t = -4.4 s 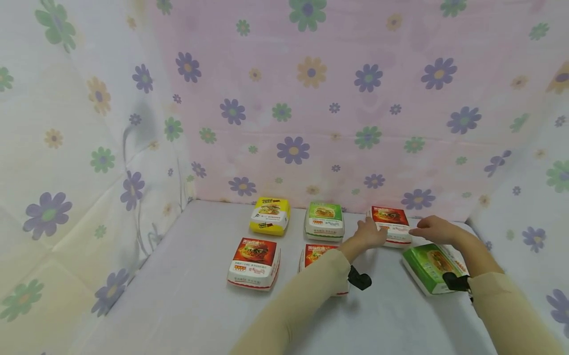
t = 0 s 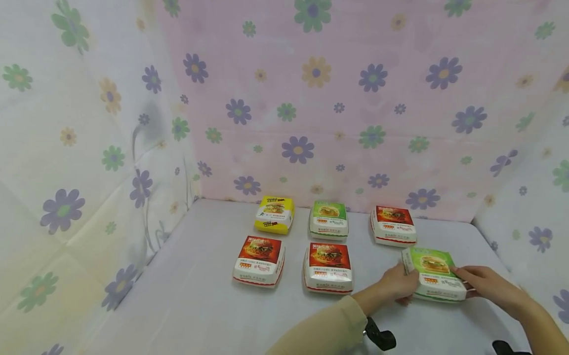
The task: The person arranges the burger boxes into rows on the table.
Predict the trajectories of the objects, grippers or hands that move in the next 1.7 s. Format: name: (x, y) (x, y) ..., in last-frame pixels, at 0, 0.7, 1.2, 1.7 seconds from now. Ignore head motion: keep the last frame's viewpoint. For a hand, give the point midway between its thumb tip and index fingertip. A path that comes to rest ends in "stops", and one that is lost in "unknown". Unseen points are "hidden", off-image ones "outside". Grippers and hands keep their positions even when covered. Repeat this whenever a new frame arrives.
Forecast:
green and white burger box: (434, 274) (413, 273) (410, 274) hidden
left hand: (409, 275) (390, 272) (387, 275) unknown
right hand: (447, 271) (425, 269) (422, 271) unknown

